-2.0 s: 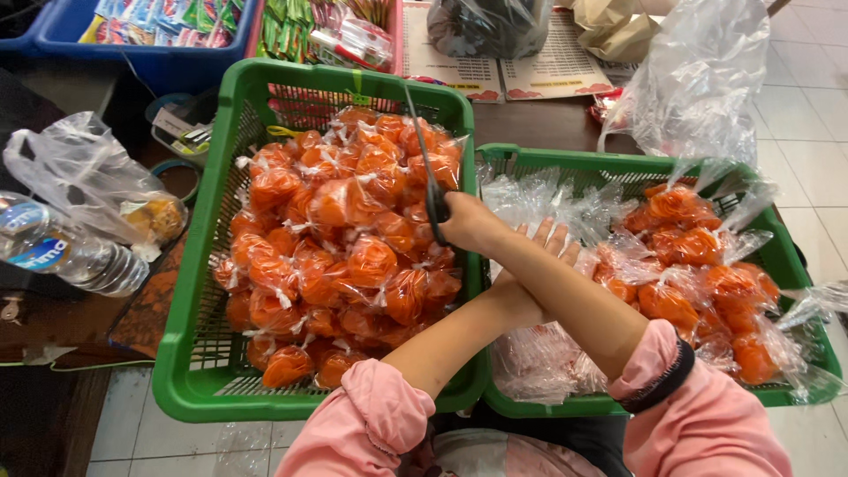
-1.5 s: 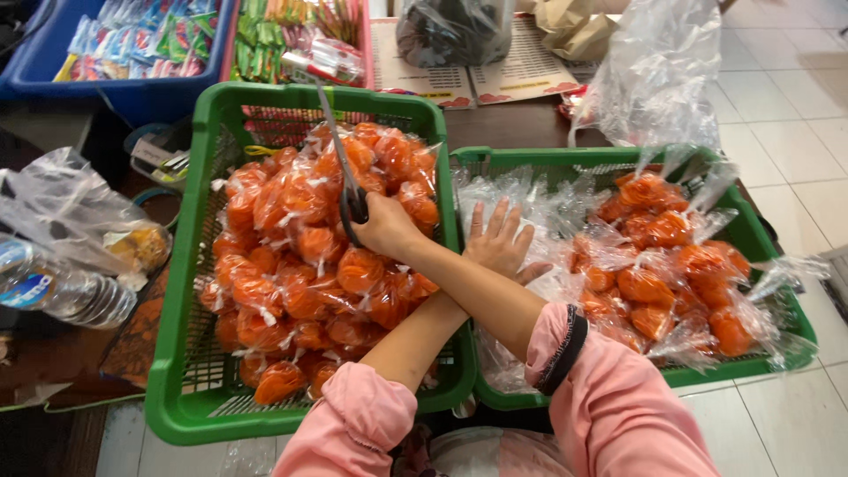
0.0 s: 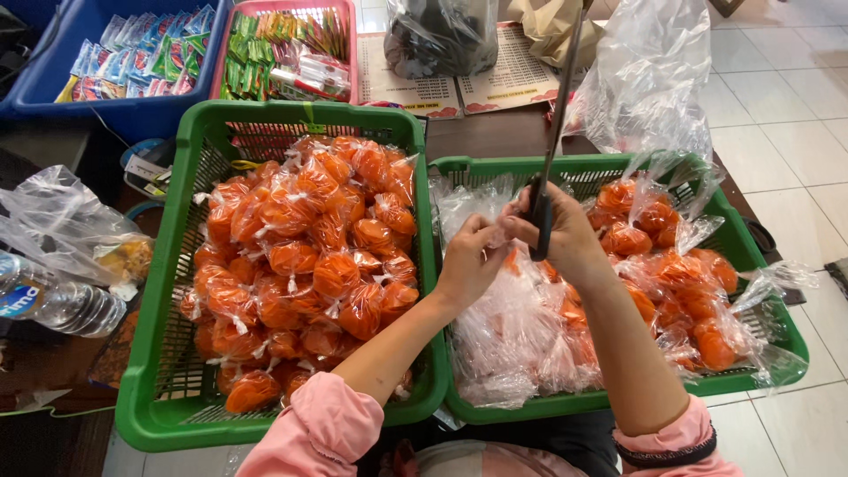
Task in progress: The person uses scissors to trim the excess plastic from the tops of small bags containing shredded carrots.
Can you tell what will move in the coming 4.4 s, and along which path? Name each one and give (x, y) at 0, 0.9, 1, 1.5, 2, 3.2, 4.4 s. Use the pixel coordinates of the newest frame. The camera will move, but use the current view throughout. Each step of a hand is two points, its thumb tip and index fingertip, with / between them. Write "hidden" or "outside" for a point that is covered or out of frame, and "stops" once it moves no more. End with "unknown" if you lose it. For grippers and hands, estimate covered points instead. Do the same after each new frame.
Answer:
black-handled scissors: (547, 170) (505, 246) (500, 240) (493, 216) (489, 214) (547, 144) (544, 227)
small bag of shredded carrots: (519, 219) (465, 197) (471, 202) (464, 208) (460, 212) (503, 191) hidden
left hand: (512, 244)/(511, 243) (428, 178)/(447, 176) (437, 181)/(455, 179) (454, 188)/(471, 196) (457, 186)/(470, 199) (461, 196)/(469, 209) (489, 292)/(483, 284)
right hand: (500, 227)/(521, 211) (534, 252)/(517, 302) (534, 241)/(512, 296) (535, 208)/(503, 276) (542, 202)/(501, 276) (496, 181)/(509, 180) (549, 257)/(565, 245)

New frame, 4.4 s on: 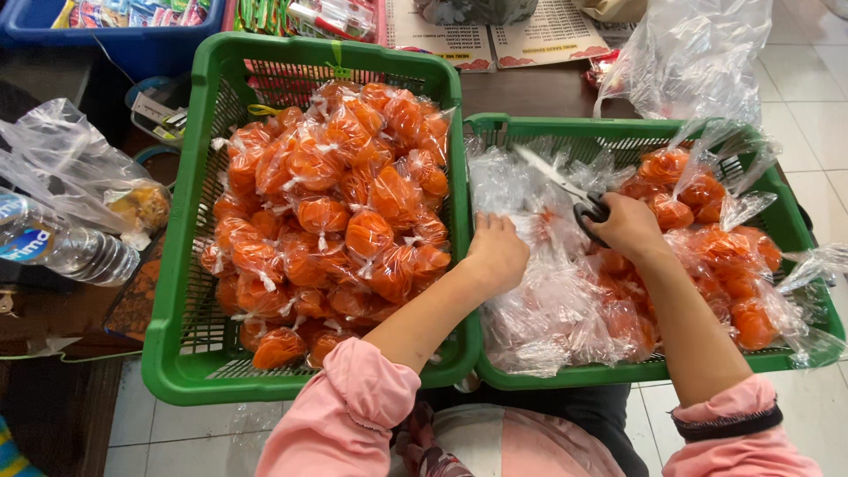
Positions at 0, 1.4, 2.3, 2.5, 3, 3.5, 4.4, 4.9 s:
black-handled scissors: (575, 193) (633, 145) (575, 222) (559, 204) (542, 189) (545, 190) (611, 142) (539, 137)
small bag of shredded carrots: hidden (567, 172) (504, 156) (511, 165) (513, 183) (520, 183) (548, 185) (496, 146)
left hand: (517, 258)/(509, 249) (560, 214)/(547, 216) (477, 141)/(496, 143) (508, 151)/(512, 173) (516, 160)/(521, 174) (520, 166)/(520, 181) (525, 173)/(519, 190) (544, 228)/(540, 223)
right hand: (579, 225)/(596, 214) (593, 183)/(596, 179) (628, 242)/(591, 287) (612, 208)/(559, 274) (610, 183)/(545, 257) (621, 180)/(553, 261) (558, 174)/(562, 182) (485, 161)/(509, 143)

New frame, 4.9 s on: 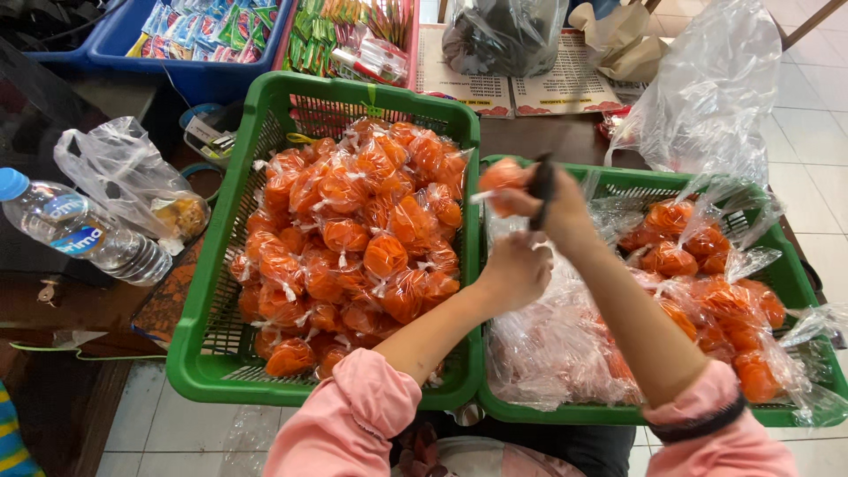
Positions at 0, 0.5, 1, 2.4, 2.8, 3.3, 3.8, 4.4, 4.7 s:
black-handled scissors: (543, 179) (385, 184) (585, 198) (550, 228) (597, 250) (556, 244) (658, 181) (629, 187) (608, 216)
small bag of shredded carrots: hidden hidden hidden hidden (567, 277) (603, 249) (646, 215) (601, 221) (517, 182)
pile of clear plastic trimmings: (543, 315) (543, 315) (543, 315) (538, 244) (532, 236) (531, 228) (545, 283) (537, 302) (537, 302)
left hand: (547, 264)/(544, 259) (535, 277)/(525, 263) (544, 289)/(535, 266) (508, 259)/(509, 269) (514, 262)/(513, 268) (520, 265)/(521, 261) (589, 279)/(583, 242) (561, 204)/(564, 225) (498, 163)/(507, 166)
right hand: (493, 197)/(516, 182) (413, 215)/(421, 185) (563, 245)/(583, 235) (546, 273)/(557, 252) (586, 281)/(580, 253) (552, 271)/(562, 251) (666, 219)/(628, 212) (617, 226)/(602, 219) (648, 240)/(593, 261)

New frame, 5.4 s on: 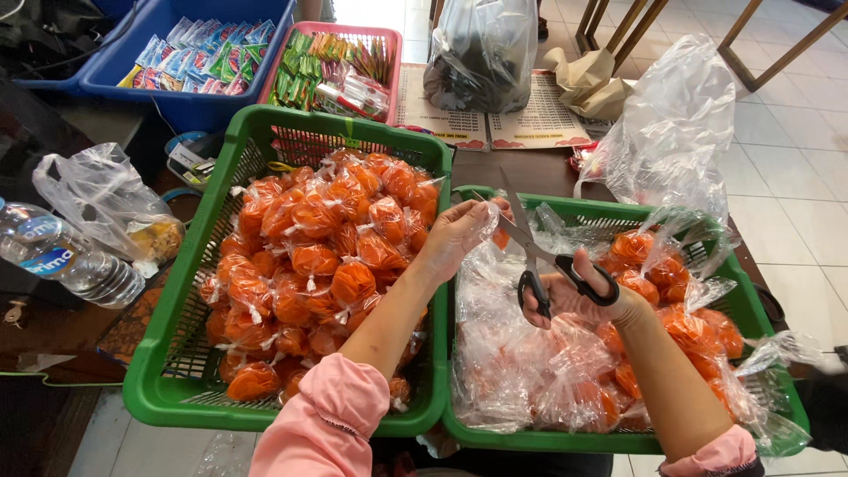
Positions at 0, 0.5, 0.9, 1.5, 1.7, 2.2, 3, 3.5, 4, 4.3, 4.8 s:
black-handled scissors: (531, 248) (521, 235) (523, 237) (568, 205) (584, 195) (507, 219) (517, 243) (526, 309) (521, 278) (526, 275) (520, 288)
small bag of shredded carrots: (500, 228) (505, 236) (503, 235) (514, 221) (532, 229) (476, 222) hidden hidden hidden hidden hidden
pile of clear plastic trimmings: (506, 329) (506, 329) (506, 329) (506, 329) (506, 329) (506, 329) (502, 318) (516, 275) (509, 257) stops
left hand: (489, 198)/(492, 203) (488, 205)/(493, 208) (487, 207)/(491, 210) (489, 200)/(492, 201) (494, 207)/(497, 210) (534, 263)/(530, 269) (516, 291)/(518, 279) (476, 266)/(483, 267) (506, 350)/(504, 342) (505, 375)/(503, 342) (505, 370)/(498, 352)
right hand: (582, 252)/(528, 308) (575, 236)/(520, 301) (578, 228)/(538, 294) (592, 213)/(548, 244) (532, 228)/(539, 225) (468, 232)/(492, 220) (482, 300)/(499, 275) (506, 330)/(511, 329) (507, 315)/(519, 309) (513, 310)/(526, 305) (519, 334)/(530, 327)

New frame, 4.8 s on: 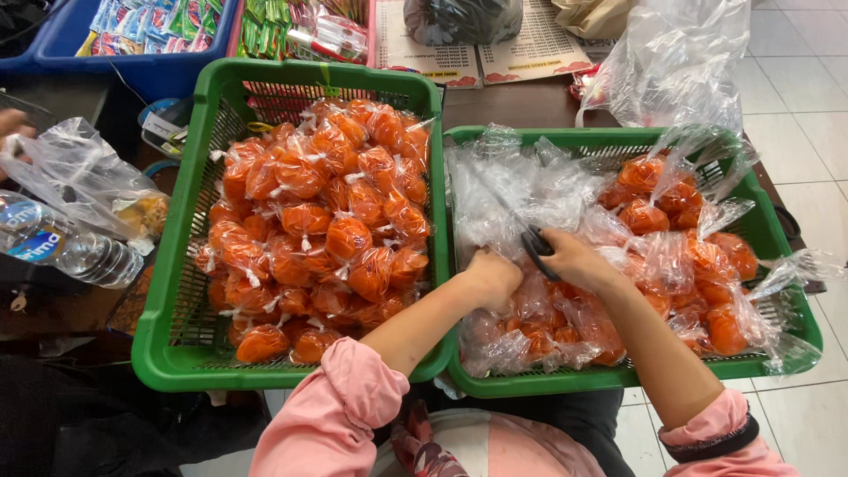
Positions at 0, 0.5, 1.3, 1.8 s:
black-handled scissors: (521, 225) (560, 190) (572, 149) (583, 142)
small bag of shredded carrots: hidden (536, 225) (544, 194) (549, 182)
left hand: (511, 308)/(502, 292) (546, 250)/(540, 203) (506, 180)/(503, 194) (520, 206)/(519, 218)
right hand: (522, 272)/(533, 264) (538, 241)/(553, 222) (546, 189)/(556, 182) (549, 184)/(561, 175)

